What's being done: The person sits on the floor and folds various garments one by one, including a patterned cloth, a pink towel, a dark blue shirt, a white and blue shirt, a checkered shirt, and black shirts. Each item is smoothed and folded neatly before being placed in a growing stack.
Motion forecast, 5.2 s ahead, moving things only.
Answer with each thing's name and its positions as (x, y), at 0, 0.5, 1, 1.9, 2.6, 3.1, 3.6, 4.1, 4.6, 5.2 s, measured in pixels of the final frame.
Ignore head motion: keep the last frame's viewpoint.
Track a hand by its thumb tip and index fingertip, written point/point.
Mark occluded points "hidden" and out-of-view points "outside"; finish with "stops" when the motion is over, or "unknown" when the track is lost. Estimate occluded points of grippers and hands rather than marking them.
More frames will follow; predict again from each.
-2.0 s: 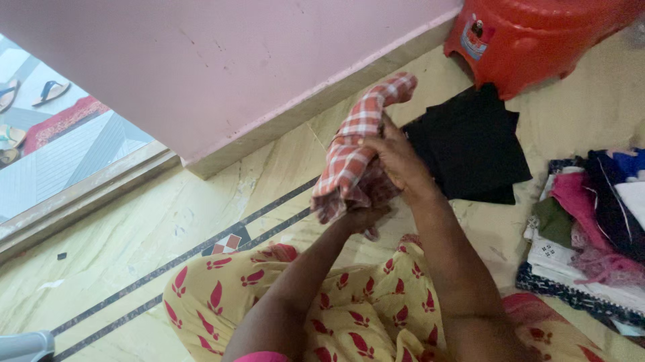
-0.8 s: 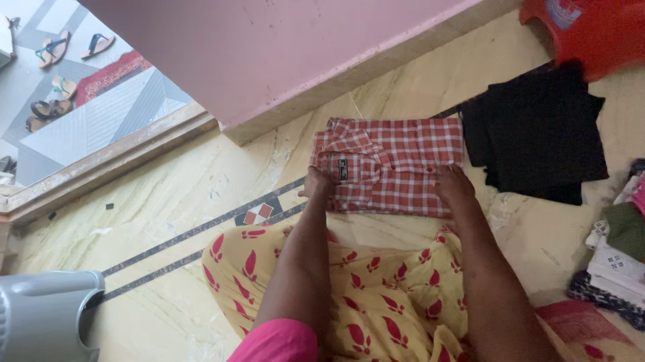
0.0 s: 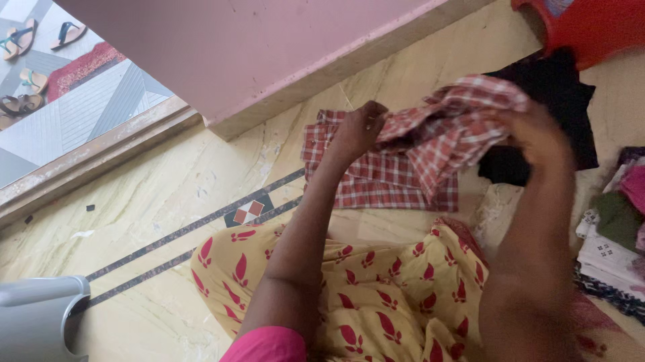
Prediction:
red and white checkered shirt: (413, 151) (457, 150) (479, 152) (445, 149) (450, 152) (449, 152) (448, 151) (448, 150) (449, 147) (443, 154)
left hand: (385, 117)/(382, 113) (352, 155)/(349, 146) (344, 153)/(303, 143) (294, 140)/(283, 153) (370, 192)/(368, 162) (354, 182)/(361, 175) (356, 182)/(364, 171) (353, 181)/(359, 173) (355, 183)/(356, 183) (357, 182)/(356, 186)
right hand: (492, 115)/(489, 114) (531, 158)/(532, 164) (502, 166)/(504, 189) (539, 175)/(548, 180) (508, 148)/(517, 154) (563, 136)/(605, 143) (526, 135)/(534, 140) (579, 121)/(588, 116) (557, 138)/(580, 133) (556, 173)/(582, 178)

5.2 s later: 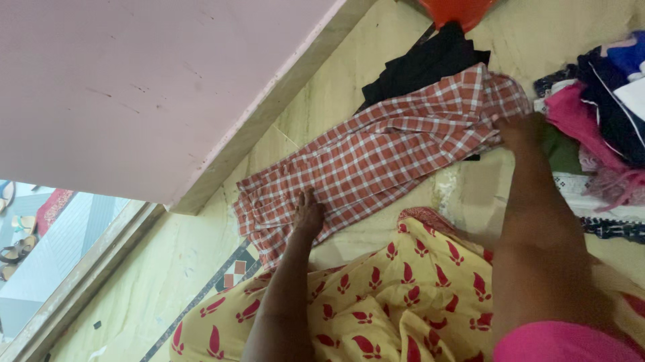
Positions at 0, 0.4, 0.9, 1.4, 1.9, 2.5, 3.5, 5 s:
red and white checkered shirt: (388, 153) (389, 149) (364, 173) (310, 193) (318, 196) (309, 189) (324, 212) (320, 213)
left hand: (323, 210)/(325, 213) (323, 213)/(328, 211) (323, 209)/(322, 203) (264, 201)/(259, 208) (254, 201)/(248, 197) (329, 184)/(316, 168) (333, 216)/(320, 202) (331, 202)/(318, 183)
right hand: (496, 127)/(523, 121) (499, 114)/(509, 105) (402, 91)/(402, 67) (309, 219)/(295, 208) (344, 184)/(348, 164) (330, 192)/(326, 169) (370, 230)/(359, 204) (329, 215)/(328, 189)

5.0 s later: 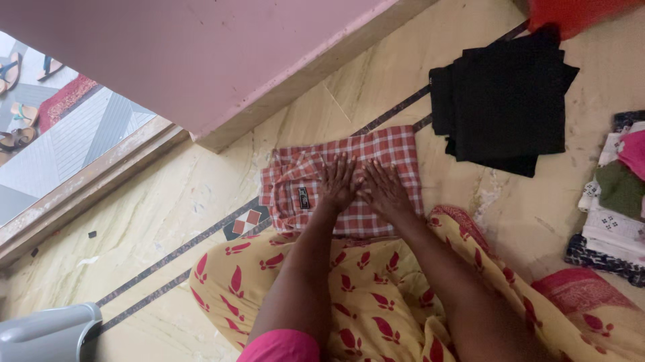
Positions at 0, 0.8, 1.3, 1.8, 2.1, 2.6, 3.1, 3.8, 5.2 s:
red and white checkered shirt: (343, 186) (344, 192) (335, 179) (571, 38) outside outside outside outside outside
black shorts with white logo: (504, 106) (504, 106) (504, 106) (504, 106) (504, 106) (504, 106) (504, 106) (499, 113) (323, 175)
left hand: (361, 179)/(353, 156) (355, 186)/(335, 165) (344, 162)/(327, 148) (278, 110)/(297, 103) (314, 114)/(329, 115) (348, 129)/(347, 132) (356, 153)/(348, 151) (367, 166)/(359, 160) (292, 160)/(276, 147)
right hand: (358, 192)/(365, 166) (396, 179)/(411, 175) (379, 178)/(380, 169) (597, 18)/(583, 18) outside outside outside (509, 142)/(506, 143) (358, 177)/(368, 159)

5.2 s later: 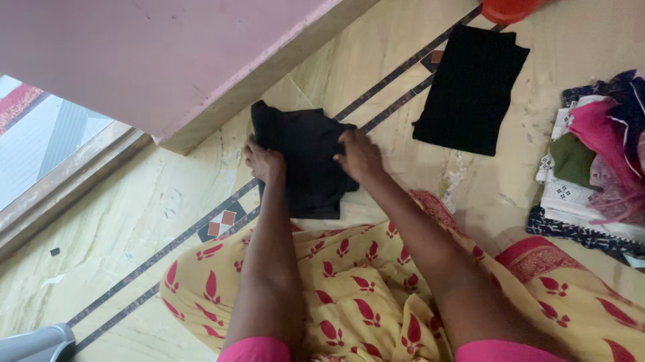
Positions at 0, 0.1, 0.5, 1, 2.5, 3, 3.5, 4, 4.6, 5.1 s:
black shorts with white logo: (304, 161) (303, 165) (300, 162) (320, 157) (383, 139) (372, 143) (357, 156) (336, 162) (341, 162) (352, 157)
left hand: (272, 150)/(254, 138) (283, 147)/(267, 140) (343, 150)/(322, 154) (310, 107)/(300, 100) (299, 169)/(275, 155) (288, 172)/(259, 171) (290, 190)/(283, 180) (294, 190)/(288, 185) (291, 191)/(282, 192) (287, 190)/(284, 193)
right hand: (338, 158)/(345, 139) (353, 157)/(368, 139) (335, 171)/(347, 175) (335, 129)/(331, 123) (406, 150)/(408, 139) (388, 200)/(380, 167) (397, 178)/(397, 164) (427, 175)/(457, 163) (432, 179)/(452, 170) (437, 178)/(453, 176)

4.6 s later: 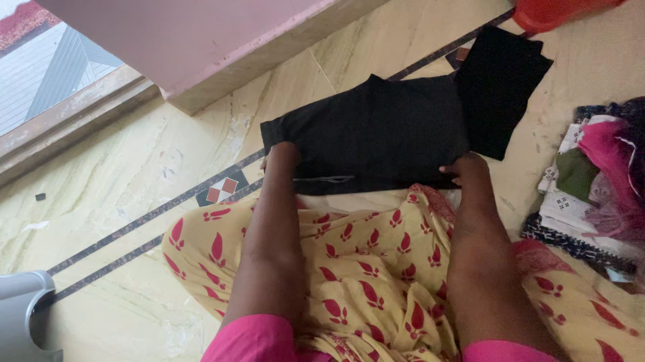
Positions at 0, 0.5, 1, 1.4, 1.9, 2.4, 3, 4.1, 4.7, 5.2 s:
black shorts with white logo: (368, 137) (371, 135) (373, 136) (373, 92) (372, 99) (366, 109) (365, 128) (397, 135) (448, 142) (512, 114)
left hand: (297, 162)/(287, 161) (293, 161)/(288, 163) (285, 147)/(283, 143) (273, 70)/(255, 39) (293, 151)/(264, 139) (282, 157)/(263, 146) (283, 145)/(263, 141) (365, 87)/(356, 74) (414, 124)/(416, 93) (361, 108)/(348, 94)
right hand: (437, 171)/(457, 165) (443, 171)/(457, 171) (455, 153)/(456, 161) (466, 64)/(475, 48) (439, 160)/(479, 143) (466, 170)/(464, 177) (461, 145)/(472, 143) (424, 109)/(446, 55) (507, 46)/(518, 24) outside

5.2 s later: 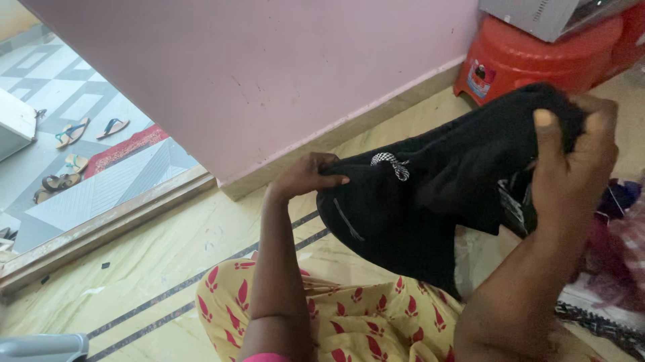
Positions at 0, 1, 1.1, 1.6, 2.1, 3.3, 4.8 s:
black shorts with white logo: (443, 181) (413, 195) (414, 214) (389, 194) (376, 194) (366, 181) (301, 159)
left hand: (346, 182)/(339, 175) (263, 170)/(269, 158) (262, 174)/(271, 163) (347, 138)/(327, 132) (376, 147)/(368, 127) (326, 128)/(310, 111) (237, 126)/(213, 121)
right hand: (538, 128)/(562, 118) (524, 173)/(535, 176) (523, 176)/(528, 176) (425, 130)/(444, 136) (389, 155)/(394, 127) (403, 180)/(402, 152) (386, 184)/(389, 173)

